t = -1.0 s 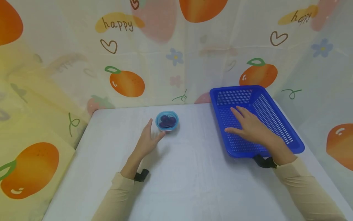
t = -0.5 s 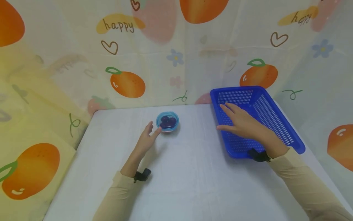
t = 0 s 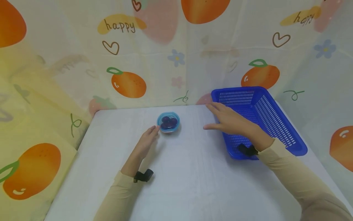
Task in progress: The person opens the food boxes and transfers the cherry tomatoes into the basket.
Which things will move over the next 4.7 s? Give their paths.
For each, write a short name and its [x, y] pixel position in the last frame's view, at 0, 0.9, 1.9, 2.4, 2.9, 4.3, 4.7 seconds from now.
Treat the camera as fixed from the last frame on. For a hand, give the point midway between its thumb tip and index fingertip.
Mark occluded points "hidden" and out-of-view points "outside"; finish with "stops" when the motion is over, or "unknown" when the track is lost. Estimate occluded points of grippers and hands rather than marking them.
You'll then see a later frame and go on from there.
left hand: [154, 126] [157, 130] [162, 133] stops
right hand: [201, 116] [183, 119] [170, 128] stops

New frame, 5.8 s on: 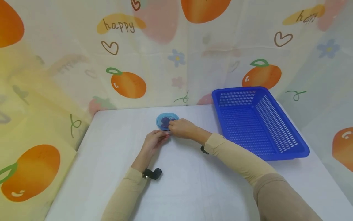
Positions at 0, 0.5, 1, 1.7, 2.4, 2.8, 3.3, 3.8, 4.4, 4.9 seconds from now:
blue plastic lid: [168, 122] [168, 122] [167, 121] [167, 119] [167, 118] [168, 115] [174, 111] [180, 108] [185, 110] [189, 114]
right hand: [169, 129] [169, 130] [169, 129] [169, 125] [169, 118] [170, 113] [174, 108] [179, 103] [184, 103] [188, 107]

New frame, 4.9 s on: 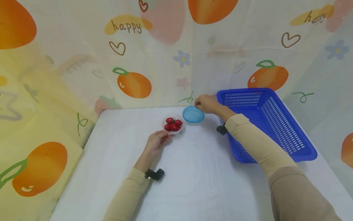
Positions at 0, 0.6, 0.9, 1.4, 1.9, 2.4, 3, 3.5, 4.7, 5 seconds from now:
blue plastic lid: [194, 114] [195, 118] [195, 118] [193, 119] [195, 123] [195, 125] stops
right hand: [192, 107] [193, 110] [192, 109] [191, 110] [194, 115] [194, 116] [194, 115] [190, 110] [175, 115] [173, 118]

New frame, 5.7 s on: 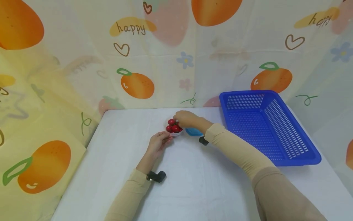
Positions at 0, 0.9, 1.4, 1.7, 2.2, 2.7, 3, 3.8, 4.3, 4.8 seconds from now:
red cherry tomato: [179, 125] [179, 124] [179, 123] [179, 119] [182, 109] [186, 105] [191, 102] [207, 95] [220, 96] [229, 97]
right hand: [175, 124] [175, 126] [175, 124] [175, 121] [177, 113] [182, 107] [185, 105] [201, 97] [215, 98] [224, 99]

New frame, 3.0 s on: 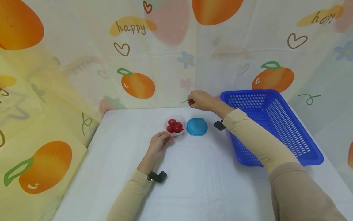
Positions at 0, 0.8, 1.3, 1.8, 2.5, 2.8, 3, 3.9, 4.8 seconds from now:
red cherry tomato: [191, 102] [208, 95] [221, 96] [230, 97] [231, 104] [230, 106] [230, 107] [230, 113] [230, 113]
right hand: [186, 105] [202, 97] [216, 98] [225, 99] [225, 108] [225, 111] [225, 111] [227, 101] [203, 96]

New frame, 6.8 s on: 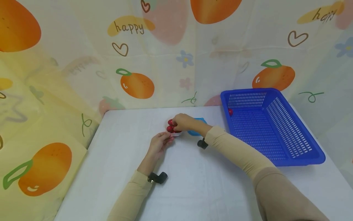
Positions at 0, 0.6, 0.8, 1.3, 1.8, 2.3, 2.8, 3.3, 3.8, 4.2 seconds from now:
red cherry tomato: [175, 128] [175, 127] [175, 125] [177, 120] [181, 116] [187, 109] [195, 101] [206, 96] [219, 96] [225, 96]
right hand: [171, 129] [171, 129] [171, 128] [173, 124] [177, 119] [182, 112] [190, 102] [202, 97] [215, 97] [220, 97]

